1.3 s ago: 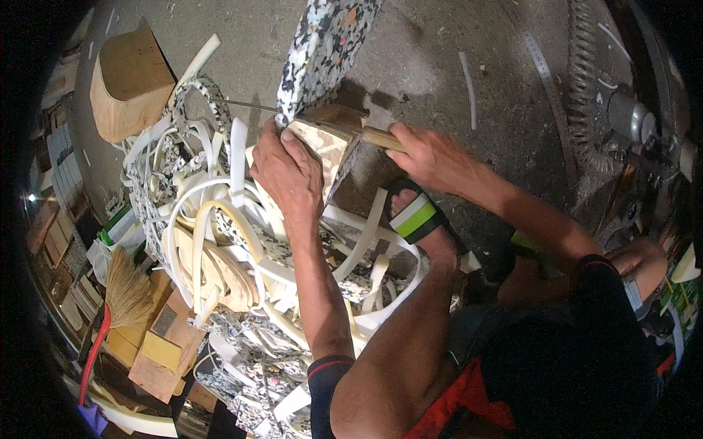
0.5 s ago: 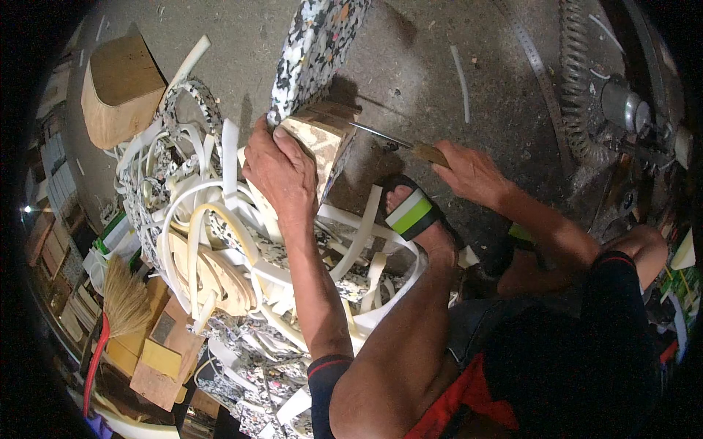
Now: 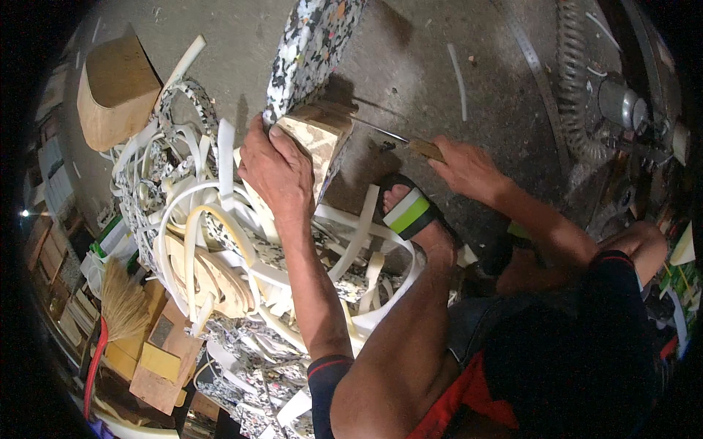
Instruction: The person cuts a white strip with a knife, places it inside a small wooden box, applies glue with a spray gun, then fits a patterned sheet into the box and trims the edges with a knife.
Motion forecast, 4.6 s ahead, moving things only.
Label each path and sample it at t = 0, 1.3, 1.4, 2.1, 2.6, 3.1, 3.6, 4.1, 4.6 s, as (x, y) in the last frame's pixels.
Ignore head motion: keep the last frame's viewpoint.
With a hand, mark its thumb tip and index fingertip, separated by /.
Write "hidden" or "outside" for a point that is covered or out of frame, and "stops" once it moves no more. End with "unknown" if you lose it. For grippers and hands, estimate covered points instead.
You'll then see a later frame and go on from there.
long knife with wooden handle: (395, 136) (363, 111) (365, 112) (459, 100) (457, 107) (465, 115) (379, 110) (362, 104) (340, 95)
curved wooden box covered in speckled foam: (315, 148) (320, 144) (320, 144) (320, 144) (398, 147) (373, 85) (378, 76) stops
speckled foam sheet offcut: (311, 49) (315, 45) (315, 45) (128, 231) (162, 252) stops
left hand: (276, 131)/(259, 118) (296, 87)/(279, 90) (296, 87)/(279, 91) (199, 195)/(203, 210) (347, 186)/(355, 166) (339, 119)/(313, 136) (296, 90)/(297, 88) (295, 91)/(308, 96) (298, 92)/(311, 99)
right hand: (428, 160)/(433, 145) (405, 142)/(408, 121) (402, 140)/(404, 119) (468, 144)/(473, 124) (456, 148)/(455, 140) (483, 152)/(478, 111) (458, 169)/(432, 134) (437, 157)/(410, 119) (416, 142)/(388, 102)

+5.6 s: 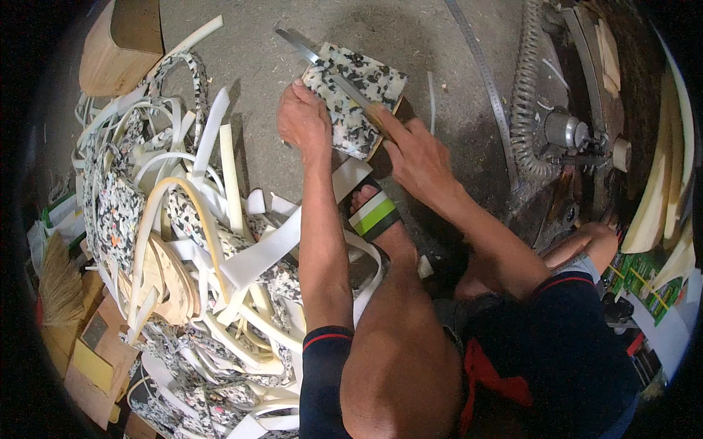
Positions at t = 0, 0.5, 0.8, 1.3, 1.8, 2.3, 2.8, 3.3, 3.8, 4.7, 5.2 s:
long knife with wooden handle: (354, 93) (366, 101) (359, 90) (367, 91) (373, 91) (384, 94) (392, 94) (399, 98) (431, 124) (468, 131) (360, 105)
left hand: (297, 82)/(303, 95) (299, 82)/(303, 95) (298, 81)/(302, 95) (297, 83)/(297, 92) (296, 83)/(298, 92) (296, 82)/(296, 93) (296, 84)/(297, 93) (341, 76)/(344, 46) (356, 79)/(362, 54) (275, 88)/(254, 88) (303, 81)/(294, 79)
right hand: (392, 146)/(383, 110) (399, 157)/(395, 118) (390, 147)/(386, 108) (394, 146)/(393, 106) (402, 147)/(400, 108) (408, 146)/(408, 107) (419, 142)/(417, 104) (428, 149)/(427, 112) (463, 184)/(463, 147) (471, 166)/(478, 133) (406, 161)/(400, 125)

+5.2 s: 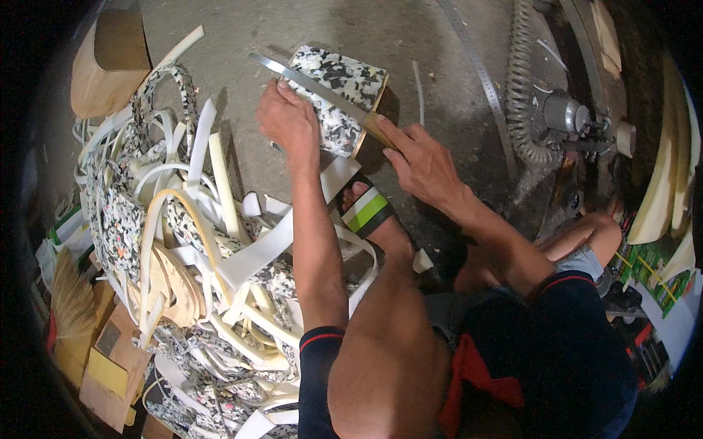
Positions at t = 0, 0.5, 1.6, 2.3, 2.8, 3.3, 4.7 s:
long knife with wooden handle: (341, 103) (352, 105) (375, 111) (369, 107) (373, 108) (379, 112) (394, 113)
right hand: (393, 157)/(383, 120) (400, 157)/(392, 120) (422, 167)/(416, 131) (419, 162)/(413, 127) (420, 165)/(414, 130) (428, 167)/(422, 131) (442, 168)/(438, 135)

